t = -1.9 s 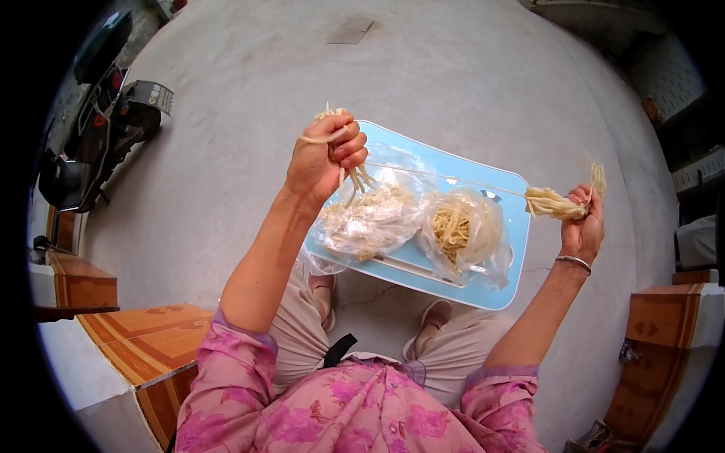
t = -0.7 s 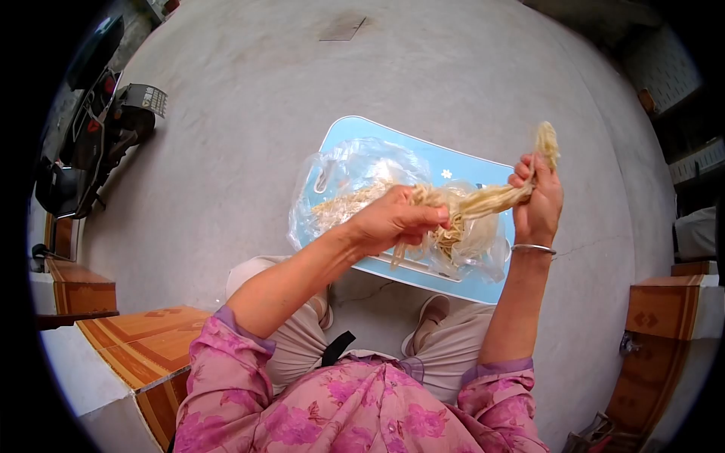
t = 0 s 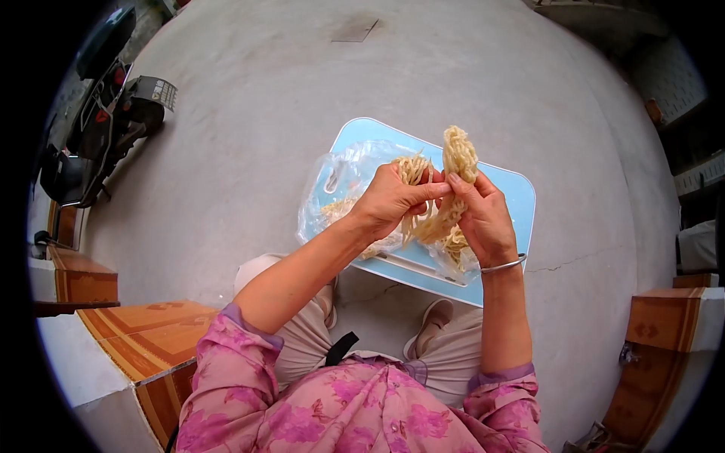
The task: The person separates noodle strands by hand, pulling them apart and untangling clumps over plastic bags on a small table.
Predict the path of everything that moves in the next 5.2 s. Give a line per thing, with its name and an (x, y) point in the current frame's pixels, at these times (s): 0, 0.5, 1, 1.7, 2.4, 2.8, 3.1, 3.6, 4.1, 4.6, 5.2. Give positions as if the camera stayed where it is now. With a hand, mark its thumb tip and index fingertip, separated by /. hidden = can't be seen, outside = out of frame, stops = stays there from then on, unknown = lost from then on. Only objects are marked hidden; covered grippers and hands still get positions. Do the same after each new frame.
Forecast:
stuck-together noodle clump: (455, 190) (471, 179) (582, 211) (485, 185) (549, 206) (487, 190) (473, 196) (530, 205) (530, 194) (455, 189) (438, 178)
bunch of loose noodle strands: (413, 183) (408, 172) (356, 141) (403, 170) (367, 144) (417, 178) (416, 179) (398, 163) (376, 151) (415, 179) (404, 173)
left hand: (446, 185)/(441, 183) (428, 162)/(429, 159) (363, 113)/(368, 121) (419, 154)/(422, 152) (353, 117)/(359, 121) (441, 178)/(443, 173) (440, 175)/(442, 177) (391, 137)/(404, 145) (382, 126)/(390, 123) (444, 182)/(445, 181) (425, 163)/(430, 168)
right hand: (456, 174)/(445, 165) (472, 169)/(463, 162) (600, 188)/(600, 193) (484, 165)/(475, 160) (564, 165)/(560, 166) (469, 167)/(469, 170) (474, 159)/(455, 167) (562, 160)/(539, 165) (559, 155)/(517, 153) (470, 156)/(433, 167) (444, 172)/(434, 173)

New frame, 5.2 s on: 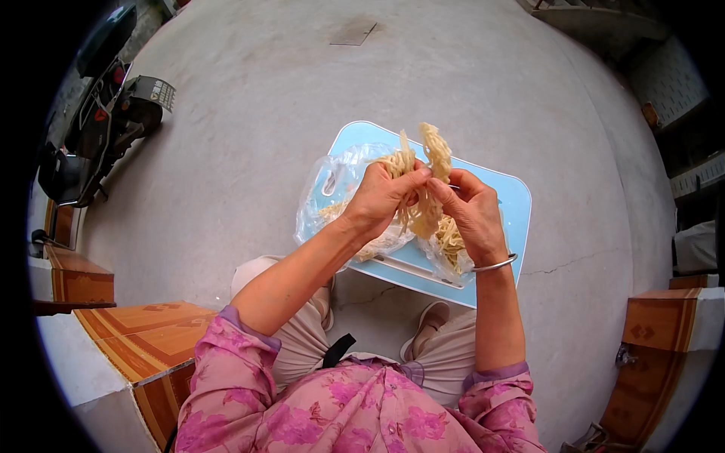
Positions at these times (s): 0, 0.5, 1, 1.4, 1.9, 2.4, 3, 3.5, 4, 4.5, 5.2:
stuck-together noodle clump: (435, 181) (578, 209) (443, 193) (451, 183) (538, 187) (440, 185) (577, 202) (470, 177) (506, 211) (536, 233) (561, 227)
bunch of loose noodle strands: (402, 176) (320, 127) (404, 187) (403, 175) (364, 145) (406, 183) (331, 124) (398, 169) (413, 182) (447, 184) (472, 234)
clear plastic bag of loose noodles: (452, 241) (452, 241) (452, 241) (452, 241) (452, 241) (452, 241) (452, 241) (452, 241) (452, 241) (486, 239) (518, 246)
left hand: (423, 166)/(427, 171) (313, 94)/(316, 103) (435, 181)/(434, 178) (419, 157)/(424, 165) (357, 113)/(361, 120) (437, 178)/(439, 174) (306, 105)/(312, 102) (416, 188)/(416, 183) (423, 210)/(418, 205) (451, 216)/(463, 195) (478, 242)/(473, 235)
right hand: (442, 175)/(432, 176) (588, 193)/(584, 190) (448, 172)/(437, 175) (459, 173)/(451, 176) (552, 172)/(545, 171) (452, 169)/(436, 170) (586, 194)/(578, 191) (478, 166)/(459, 166) (472, 236)/(500, 217) (530, 235)/(535, 237) (550, 223)/(551, 229)

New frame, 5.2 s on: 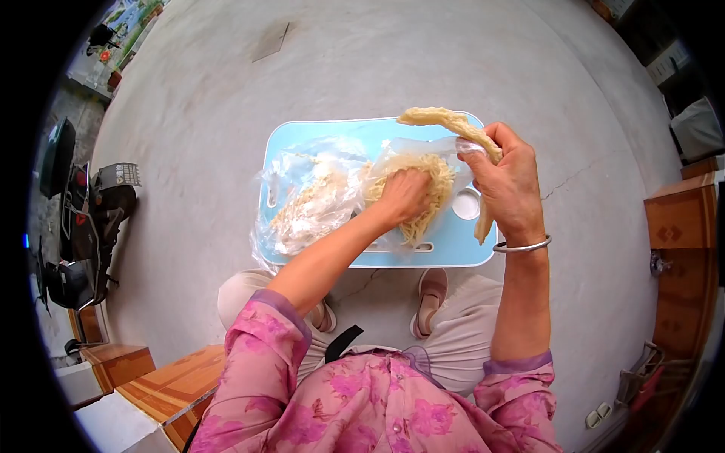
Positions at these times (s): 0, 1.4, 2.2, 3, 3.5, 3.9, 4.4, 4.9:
stuck-together noodle clump: (485, 145) (469, 148) (453, 162) (317, 156) (294, 167) (292, 171) (344, 134) (337, 124)
bunch of loose noodle strands: hidden hidden hidden hidden hidden hidden (240, 153) (222, 151)
clear plastic bag of loose noodles: (419, 190) (397, 204) (408, 204) (317, 206) stops
left hand: (425, 196)/(420, 190) (462, 169)/(470, 168) (404, 188)/(415, 179) (312, 148)/(319, 154) (283, 169)/(289, 172) (265, 171)/(263, 179) (226, 152)/(230, 155) (207, 139)/(217, 138)
right hand: (464, 146)/(473, 153) (444, 146)/(457, 153) (423, 161)/(437, 167) (320, 154)/(322, 169) (297, 171)/(303, 173) (305, 169)/(306, 172) (353, 120)/(354, 123) (341, 115)/(340, 115)

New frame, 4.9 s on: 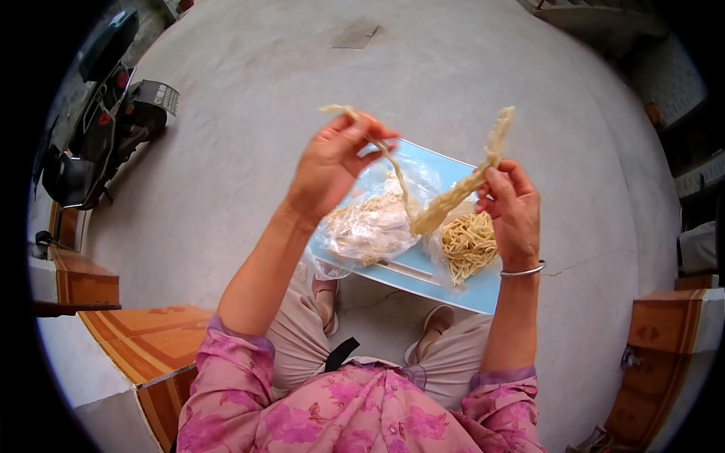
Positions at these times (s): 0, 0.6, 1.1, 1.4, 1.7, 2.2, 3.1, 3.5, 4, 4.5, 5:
stuck-together noodle clump: (483, 173) (443, 185) (503, 163) (436, 179) (434, 182) (478, 174) (439, 181) (498, 169) (466, 174) (445, 181) (444, 184)
bunch of loose noodle strands: (374, 140) (404, 189) (377, 151) (400, 177) (399, 178) (381, 157) (404, 178) (357, 131) (400, 175) (411, 182) (411, 184)
left hand: (362, 119)/(374, 124) (413, 173)/(416, 183) (372, 135)/(376, 139) (435, 184)/(428, 183) (429, 184)/(424, 190) (381, 136)/(379, 148) (434, 181)/(428, 190) (343, 114)/(350, 120) (413, 152)/(419, 163) (442, 191)/(437, 195) (439, 192)/(435, 196)
right hand: (493, 169)/(485, 166) (445, 185)/(443, 184) (511, 161)/(503, 156) (445, 183)/(442, 179) (437, 188)/(437, 185) (495, 171)/(491, 170) (446, 185)/(442, 179) (522, 171)/(519, 167) (471, 176)/(464, 167) (452, 186)/(450, 182) (448, 191)/(448, 187)

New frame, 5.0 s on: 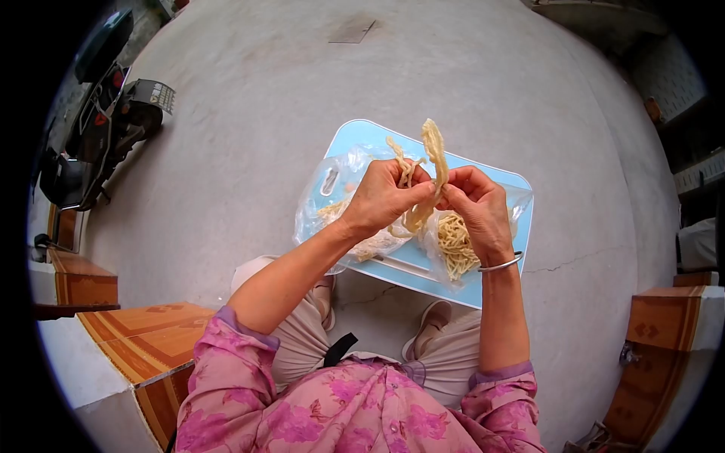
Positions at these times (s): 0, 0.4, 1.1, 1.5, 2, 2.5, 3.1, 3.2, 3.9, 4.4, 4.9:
stuck-together noodle clump: (438, 178) (442, 181) (444, 183) (462, 176) (558, 182) (437, 174) (439, 183) (436, 188) (434, 183) stops
bunch of loose noodle strands: (404, 178) (409, 177) (414, 175) (410, 174) (339, 121) (402, 180) (405, 174) (405, 177) (404, 174) (400, 171) (396, 173)
left hand: (433, 187)/(429, 190) (435, 195)/(428, 198) (432, 193)/(427, 196) (436, 178)/(431, 182) (302, 100)/(315, 94) (431, 181)/(430, 182) (428, 190)/(426, 189) (428, 184)/(425, 186) (433, 190)/(427, 193) (423, 184)/(420, 188) (419, 177)/(413, 174)
right hand: (442, 185)/(443, 181) (438, 192)/(438, 188) (441, 197)/(445, 192) (460, 186)/(461, 183) (572, 180)/(570, 181) (444, 181)/(442, 178) (437, 191)/(442, 188) (445, 185)/(446, 182) (439, 193)/(441, 194) (445, 183)/(440, 180) (446, 184)/(440, 185)

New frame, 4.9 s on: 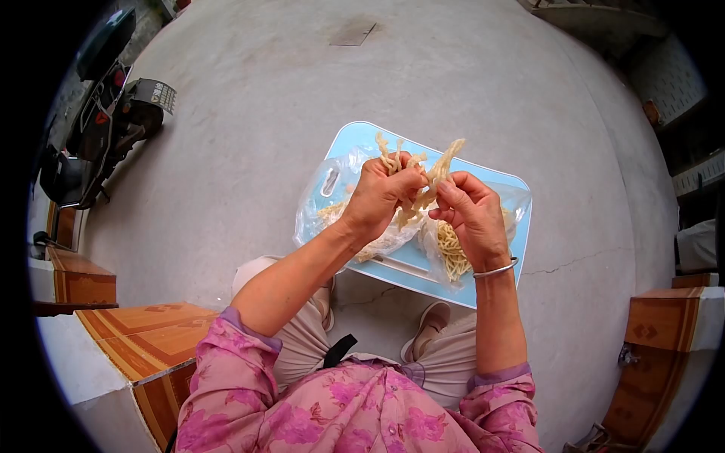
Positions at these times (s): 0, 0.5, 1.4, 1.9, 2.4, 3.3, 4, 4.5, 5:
stuck-together noodle clump: (437, 179) (570, 190) (433, 183) (433, 187) (435, 187) (529, 171) (431, 185) stops
bunch of loose noodle strands: (398, 172) (345, 141) (396, 171) (402, 176) (401, 178) (361, 149) (399, 177) stops
left hand: (420, 176)/(414, 173) (328, 121)/(322, 121) (428, 183)/(423, 184) (423, 196)/(420, 198) (426, 195)/(423, 194) (356, 128)/(358, 122) (426, 189)/(424, 184) (424, 194)/(422, 196) (424, 197)/(424, 200)
right hand: (446, 183)/(440, 184) (600, 195)/(598, 199) (436, 189)/(431, 182) (437, 195)/(435, 196) (435, 194)/(433, 196) (535, 171)/(531, 169) (435, 191)/(432, 192) (430, 202)/(435, 202) (434, 196)/(435, 197)

